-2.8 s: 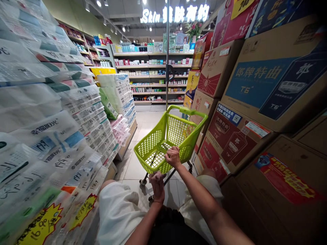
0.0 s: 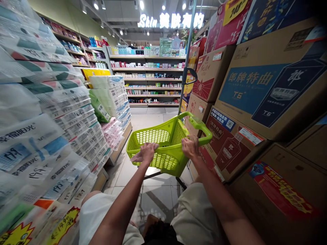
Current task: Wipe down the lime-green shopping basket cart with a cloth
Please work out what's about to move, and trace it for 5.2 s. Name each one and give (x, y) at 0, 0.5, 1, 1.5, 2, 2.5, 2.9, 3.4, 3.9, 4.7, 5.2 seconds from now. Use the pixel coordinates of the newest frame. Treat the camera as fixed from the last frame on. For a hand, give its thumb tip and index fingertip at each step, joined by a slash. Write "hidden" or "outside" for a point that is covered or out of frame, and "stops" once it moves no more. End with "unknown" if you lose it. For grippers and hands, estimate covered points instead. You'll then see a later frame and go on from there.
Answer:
lime-green shopping basket cart: (165, 145) (166, 147) (167, 147) (166, 147) (165, 145) (161, 146) (156, 150) (157, 147) (156, 146) stops
pink cleaning cloth: (141, 155) (134, 162) (126, 164) (136, 162) (138, 170) (133, 162) (113, 156) (129, 168) (131, 167) (135, 170) (138, 171)
left hand: (154, 145)/(156, 145) (146, 150)/(147, 149) (137, 154)/(138, 152) (140, 158)/(141, 156) (143, 163)/(146, 158) (136, 161)/(136, 159) (111, 150)/(113, 153) (133, 171)/(131, 166) (131, 168)/(133, 165) unknown
right hand: (181, 141)/(180, 145) (176, 146)/(174, 151) (174, 146)/(173, 152) (175, 149)/(172, 154) (164, 154)/(162, 161) (162, 154)/(161, 161) (163, 155)/(162, 163) (165, 153)/(164, 162) (148, 176)/(147, 183) (167, 166)/(166, 176) (159, 175)/(157, 177)

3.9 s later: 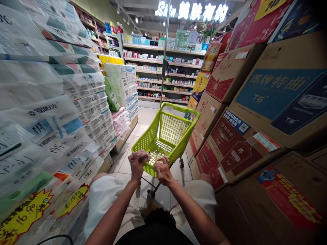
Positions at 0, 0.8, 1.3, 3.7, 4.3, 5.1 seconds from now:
pink cleaning cloth: (139, 156) (143, 159) (145, 161) (135, 131) (143, 138) (132, 122)
right hand: (155, 166)/(153, 173) (174, 160)/(172, 169) (166, 167)/(163, 169) (179, 169)/(178, 175) (178, 169)/(177, 174) (175, 167)/(175, 173)

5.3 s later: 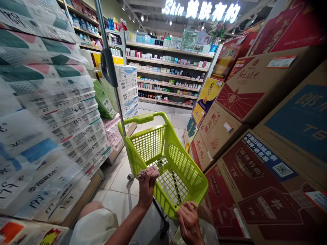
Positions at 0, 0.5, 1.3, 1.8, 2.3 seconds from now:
lime-green shopping basket cart: (163, 162) (159, 160) (156, 161) (156, 161) (155, 159)
pink cleaning cloth: (149, 173) (148, 175) (112, 150) (118, 154) (125, 157)
left hand: (149, 170)/(150, 167) (149, 174)/(149, 172) (116, 145)/(113, 147) (123, 150)/(122, 153) (128, 154)/(127, 156)
right hand: (179, 212)/(178, 220) (180, 213)/(177, 222) (188, 209)/(180, 218) (185, 208)/(179, 218) (181, 207)/(175, 216)

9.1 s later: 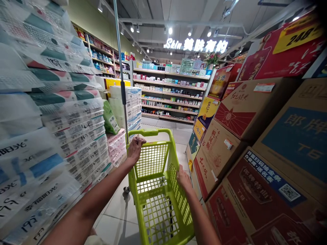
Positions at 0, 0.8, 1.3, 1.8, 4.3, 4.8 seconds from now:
lime-green shopping basket cart: (157, 185) (149, 191) (150, 191) (151, 187) stops
pink cleaning cloth: (139, 141) (154, 143) (136, 142) (165, 148) (144, 154) hidden
left hand: (141, 144)/(141, 138) (153, 147)/(155, 143) (137, 147)/(138, 143) (163, 154)/(170, 150) (153, 145)/(149, 143) unknown
right hand: (179, 172)/(179, 166) (175, 185)/(175, 176) (176, 183)/(176, 176) stops

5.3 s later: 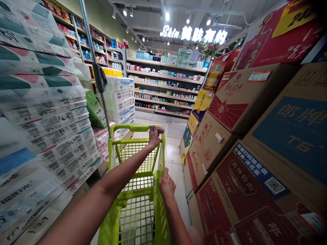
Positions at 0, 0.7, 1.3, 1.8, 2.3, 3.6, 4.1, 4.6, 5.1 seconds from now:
lime-green shopping basket cart: (137, 185) (151, 184) (155, 171) (154, 168) (154, 168) (155, 174) (160, 175) stops
pink cleaning cloth: hidden (119, 155) (123, 152) (125, 170) hidden (116, 193) (125, 203) (105, 184) (124, 172)
right hand: (165, 177)/(164, 172) (160, 172)/(163, 166) (148, 189)/(149, 187) (160, 190)/(159, 186) (161, 192)/(159, 187) (179, 195)/(175, 195) (152, 186)/(151, 181) (154, 190)/(153, 183) (156, 195)/(155, 185)

